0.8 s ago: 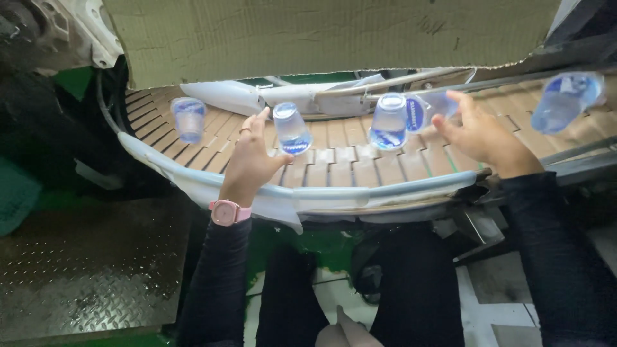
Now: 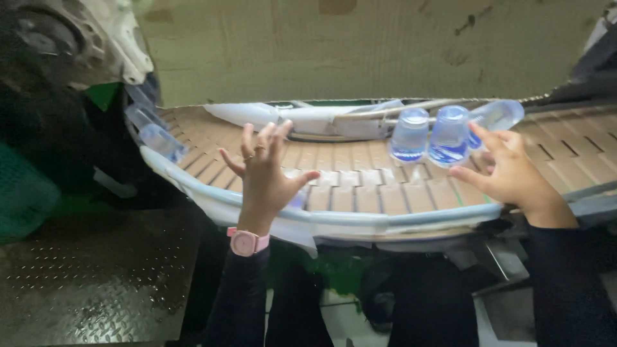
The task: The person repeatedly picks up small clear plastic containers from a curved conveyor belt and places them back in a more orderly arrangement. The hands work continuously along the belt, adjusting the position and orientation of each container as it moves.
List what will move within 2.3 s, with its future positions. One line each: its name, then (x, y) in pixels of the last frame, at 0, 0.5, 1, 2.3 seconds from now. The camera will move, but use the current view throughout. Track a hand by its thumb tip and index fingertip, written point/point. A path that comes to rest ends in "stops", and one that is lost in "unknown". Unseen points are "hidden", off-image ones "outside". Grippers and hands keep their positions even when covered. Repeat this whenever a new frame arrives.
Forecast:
clear plastic cup with blue lid: hidden (240, 172) (419, 172) hidden
left hand: (320, 177)/(290, 126) (335, 172)/(338, 136) (327, 171)/(318, 140) (336, 200)/(339, 188)
right hand: (456, 172)/(473, 126) (478, 160)/(528, 121) (404, 168)/(395, 147) (552, 137)/(569, 125)

